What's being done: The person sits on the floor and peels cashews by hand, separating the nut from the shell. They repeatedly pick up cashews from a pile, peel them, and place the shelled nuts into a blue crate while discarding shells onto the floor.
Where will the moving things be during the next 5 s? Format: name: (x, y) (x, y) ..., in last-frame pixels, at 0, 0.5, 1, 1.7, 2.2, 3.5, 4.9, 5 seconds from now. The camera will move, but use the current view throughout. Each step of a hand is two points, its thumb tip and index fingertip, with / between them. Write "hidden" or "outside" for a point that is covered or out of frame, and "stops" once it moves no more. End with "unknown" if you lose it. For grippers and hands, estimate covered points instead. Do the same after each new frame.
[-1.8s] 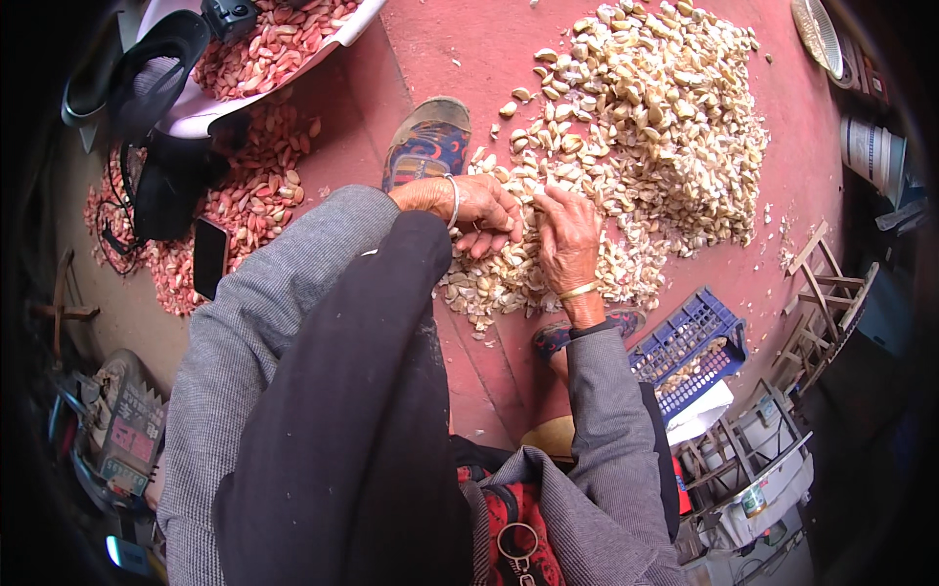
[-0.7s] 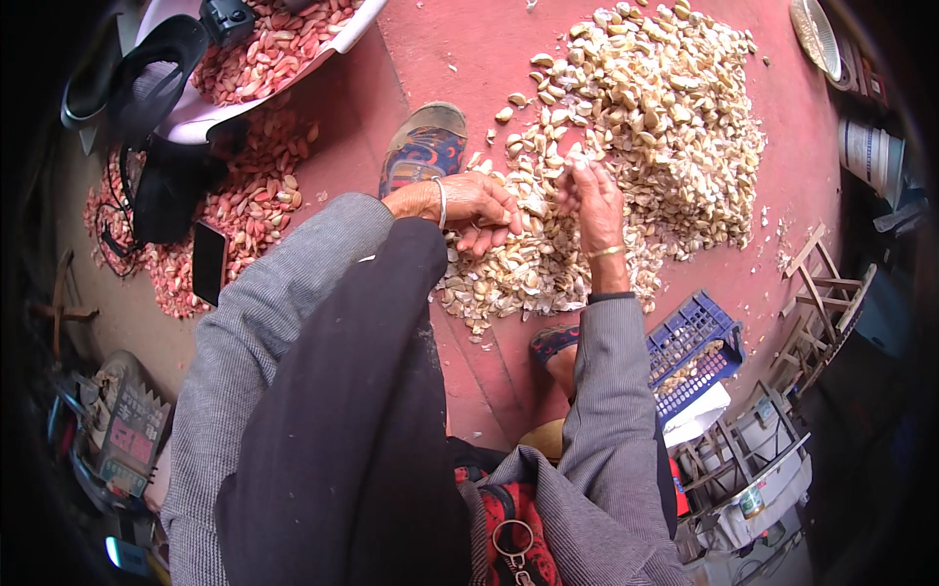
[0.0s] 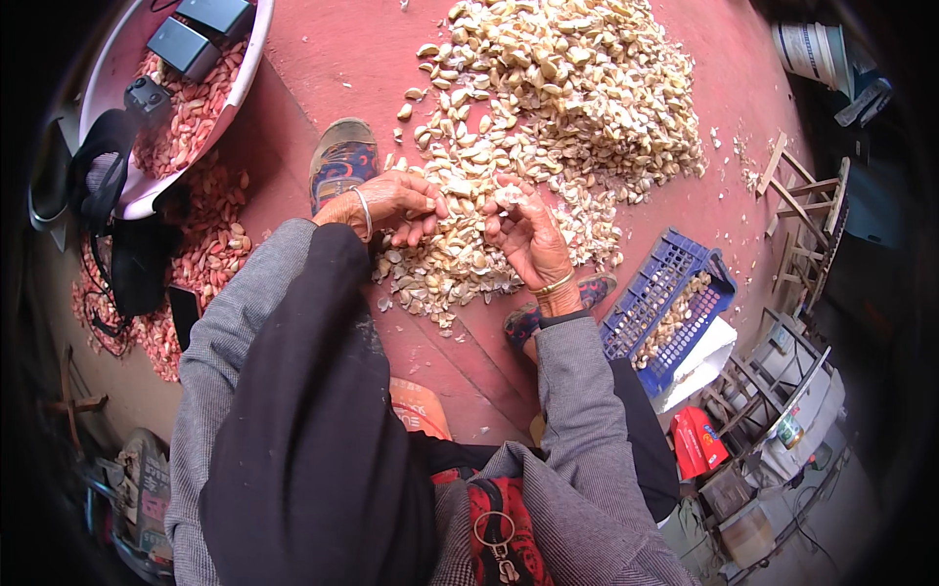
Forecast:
plump pale clove-shaped nut: (508, 195) (506, 207) (498, 216) (445, 206) (442, 206) hidden hidden hidden
left hand: (433, 206)/(441, 216) (434, 206)/(442, 216) (436, 210)/(445, 220) (442, 215)/(443, 206) stops
right hand: (523, 197)/(502, 181) (494, 217)/(492, 200) (480, 222)/(493, 204) (440, 225)/(444, 177) (443, 216)/(452, 199) (520, 155)/(519, 156) (513, 196)/(503, 186) (525, 173)/(518, 161)

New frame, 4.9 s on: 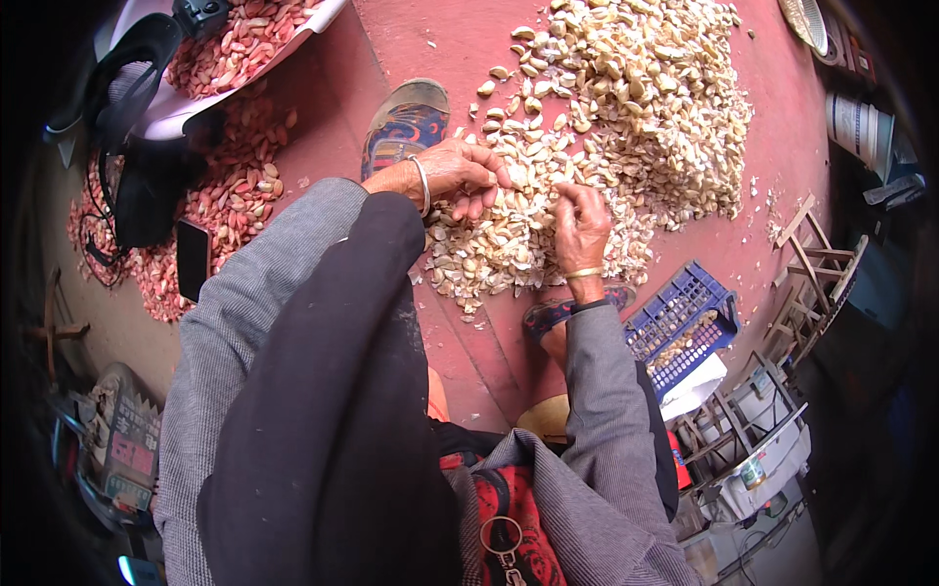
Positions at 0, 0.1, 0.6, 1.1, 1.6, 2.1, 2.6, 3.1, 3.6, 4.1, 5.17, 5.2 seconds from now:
small pale clove-shaped nut: hidden hidden hidden (561, 160) (506, 176) hidden hidden hidden hidden hidden hidden hidden
left hand: (491, 181)/(506, 186) (491, 181)/(505, 187) (492, 181)/(504, 187) (498, 145)/(505, 171) (501, 160)/(509, 170) (500, 155)/(502, 179) (497, 159)/(502, 178) (495, 165)/(502, 178) stops
right hand: (568, 199)/(562, 186) (585, 179)/(581, 166) (577, 134)/(580, 131) (546, 163)/(537, 162) (517, 175)/(505, 184) (535, 180)/(530, 177) (568, 201)/(565, 181) (622, 186)/(619, 164) (631, 215)/(624, 203) (599, 192)/(604, 187) (571, 199)/(565, 193) (570, 199)/(562, 192)

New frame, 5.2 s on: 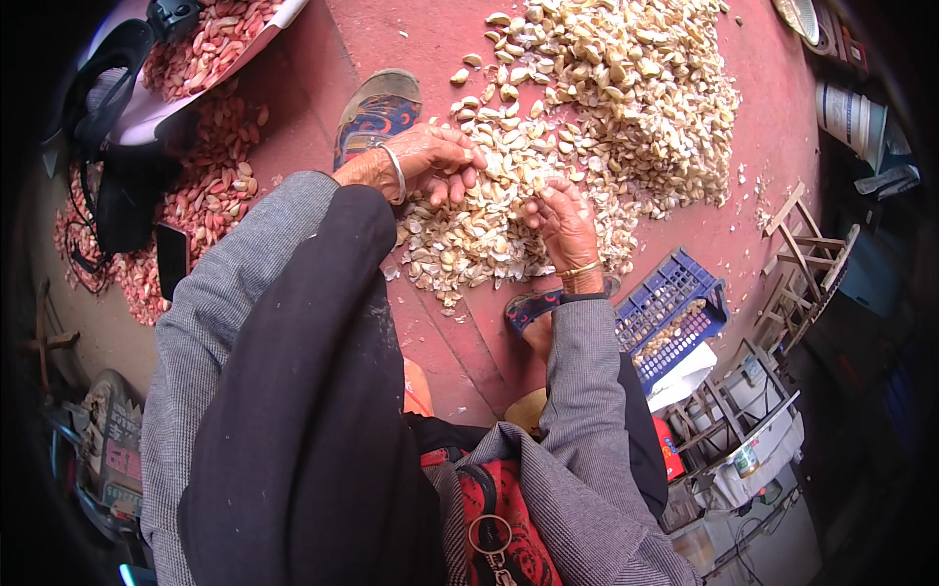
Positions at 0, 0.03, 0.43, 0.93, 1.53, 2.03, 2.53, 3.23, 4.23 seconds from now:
slender pale clove-shaped nut: (546, 192) (545, 192) (525, 187) (479, 183) (467, 180) hidden hidden hidden hidden
left hand: (468, 156)/(478, 166) (468, 156)/(478, 166) (468, 156)/(478, 167) (465, 138)/(477, 150) (473, 142)/(479, 168) (468, 122)/(478, 160) (462, 117)/(476, 153) (465, 123)/(475, 155) (465, 126)/(474, 156)
right hand: (550, 188)/(544, 182) (549, 188)/(540, 180) (539, 183)/(527, 176) (486, 189)/(494, 183) (470, 188)/(480, 171) (610, 184)/(622, 170) (542, 219)/(546, 199) (592, 222)/(590, 203) (571, 219)/(575, 211)

